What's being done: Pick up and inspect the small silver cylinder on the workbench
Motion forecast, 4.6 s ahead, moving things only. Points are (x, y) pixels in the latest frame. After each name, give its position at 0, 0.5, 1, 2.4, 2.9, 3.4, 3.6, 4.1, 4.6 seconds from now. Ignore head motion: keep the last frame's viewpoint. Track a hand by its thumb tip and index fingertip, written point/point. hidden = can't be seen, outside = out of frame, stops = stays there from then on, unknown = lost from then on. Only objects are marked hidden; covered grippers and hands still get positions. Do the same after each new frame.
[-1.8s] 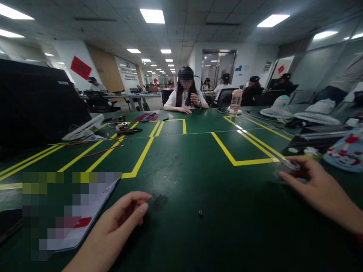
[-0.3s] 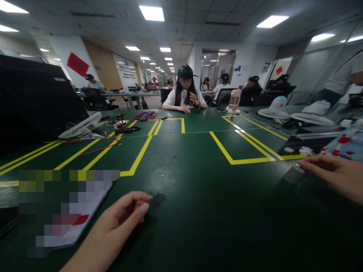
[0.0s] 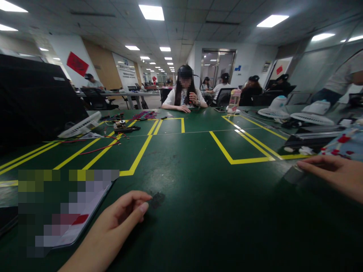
small silver cylindrical motor housing: (294, 175) (294, 175) (231, 193) (211, 201) (293, 170) stops
left hand: (148, 201)/(151, 199) (148, 203)/(151, 200) (149, 202)/(152, 198) (193, 208)/(198, 206) (149, 195)/(155, 199) (147, 195)/(154, 203) (149, 197)/(156, 206) stops
right hand: (302, 161)/(304, 166) (303, 162)/(301, 164) (241, 195)/(235, 179) (212, 211)/(211, 194) (283, 168)/(294, 161) (209, 195)/(207, 193) (266, 166)/(266, 163) (298, 164)/(299, 163) (298, 163)/(300, 164)

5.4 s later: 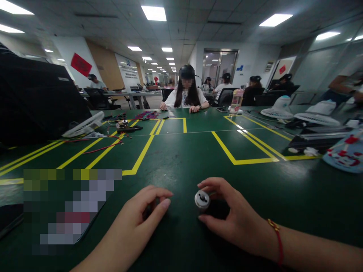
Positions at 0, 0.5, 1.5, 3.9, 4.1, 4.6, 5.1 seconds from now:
small silver cylindrical motor housing: (202, 202) (205, 201) (287, 169) (307, 176) (307, 176) (297, 169) (203, 202)
tiny metal ring bearing: (202, 198) (201, 202) (201, 209) hidden hidden hidden hidden
left hand: (171, 200)/(176, 197) (205, 194)/(209, 196) (161, 203)/(166, 203) (164, 208)/(166, 219) stops
right hand: (206, 219)/(202, 188) (207, 216)/(203, 189) (283, 175)/(283, 162) (312, 163)/(317, 162) (314, 162)/(320, 165) (299, 171)/(303, 165) (210, 213)/(201, 197)

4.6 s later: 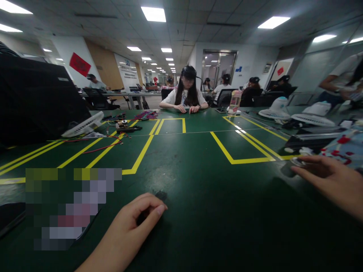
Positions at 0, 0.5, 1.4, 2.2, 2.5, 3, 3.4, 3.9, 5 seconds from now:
small silver cylindrical motor housing: (292, 168) (201, 199) (203, 201) (208, 200) (246, 173) (289, 172) (289, 171) (289, 171) (278, 167)
left hand: (164, 205)/(167, 216) (163, 205)/(166, 215) (196, 189)/(202, 192) (196, 208)/(200, 208) (197, 207)/(200, 200) (162, 202)/(166, 201) (162, 205)/(167, 204) (165, 206)/(171, 207) (165, 209)/(171, 210)
right hand: (293, 170)/(297, 164) (207, 210)/(199, 195) (207, 216)/(200, 191) (211, 214)/(204, 190) (245, 179)/(245, 162) (268, 175)/(275, 155) (206, 204)/(203, 204) (296, 152)/(290, 155) (279, 171)/(283, 162)

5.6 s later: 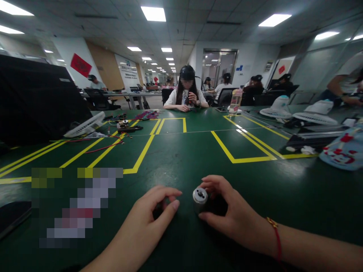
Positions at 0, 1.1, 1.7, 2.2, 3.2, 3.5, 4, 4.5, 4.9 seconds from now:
small silver cylindrical motor housing: (200, 199) (254, 169) (285, 167) (285, 167) (285, 167) (285, 167) (245, 179) (203, 196) (205, 195)
tiny metal ring bearing: (200, 194) (198, 206) (198, 206) hidden hidden hidden hidden (204, 191) (202, 198)
left hand: (178, 201)/(185, 197) (176, 211)/(179, 209) (167, 208)/(169, 220) (168, 210)/(170, 225) (167, 214)/(170, 228) (168, 213)/(170, 227) (169, 213)/(170, 227) (178, 205)/(183, 198) (201, 184)/(205, 186)
right hand: (206, 217)/(203, 183) (254, 176)/(253, 158) (217, 208)/(208, 187) (283, 161)/(281, 158) (294, 157)/(292, 157) (294, 159)/(294, 158) (259, 176)/(257, 163) (209, 209)/(202, 187) (209, 208)/(203, 182)

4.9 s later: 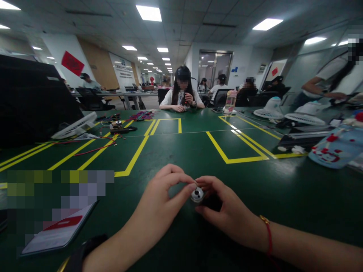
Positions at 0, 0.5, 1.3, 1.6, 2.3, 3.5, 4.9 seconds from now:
small silver cylindrical motor housing: (197, 197) (205, 199) (267, 177) (286, 170) (286, 170) (268, 169) (207, 199)
tiny metal ring bearing: (194, 199) (192, 209) (192, 209) hidden hidden hidden (193, 209)
left hand: (192, 185)/(197, 188) (185, 204)/(189, 200) (153, 202)/(156, 203) (153, 204)/(158, 207) (154, 205)/(158, 209) (156, 206)/(160, 210) (195, 215)/(194, 208)
right hand: (201, 210)/(196, 184) (209, 206)/(205, 187) (250, 184)/(252, 164) (195, 208)/(194, 205) (297, 162)/(298, 164) (269, 176)/(271, 162) (210, 207)/(207, 188)

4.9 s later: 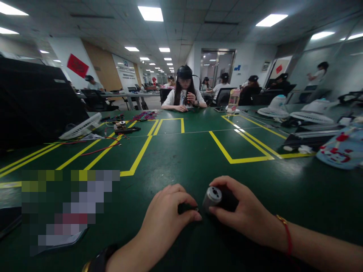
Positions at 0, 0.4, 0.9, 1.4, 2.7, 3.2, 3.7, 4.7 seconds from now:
small silver cylindrical motor housing: (212, 199) (298, 172) (299, 172) (299, 172) (250, 190) (200, 206) (207, 200) (293, 170)
tiny metal ring bearing: (198, 209) (197, 209) hidden hidden hidden (199, 198) (198, 211) (197, 212)
left hand: (200, 215)/(198, 207) (155, 202)/(158, 206) (154, 202)/(154, 211) (155, 203)/(156, 214) (159, 207)/(160, 217) (191, 200)/(198, 196) (195, 207)/(199, 209) (162, 206)/(167, 210)
right hand: (215, 207)/(212, 188) (290, 171)/(300, 164) (198, 213)/(195, 208) (303, 162)/(302, 165) (256, 193)/(250, 174) (204, 224)/(200, 183) (210, 216)/(204, 192) (230, 206)/(223, 182)

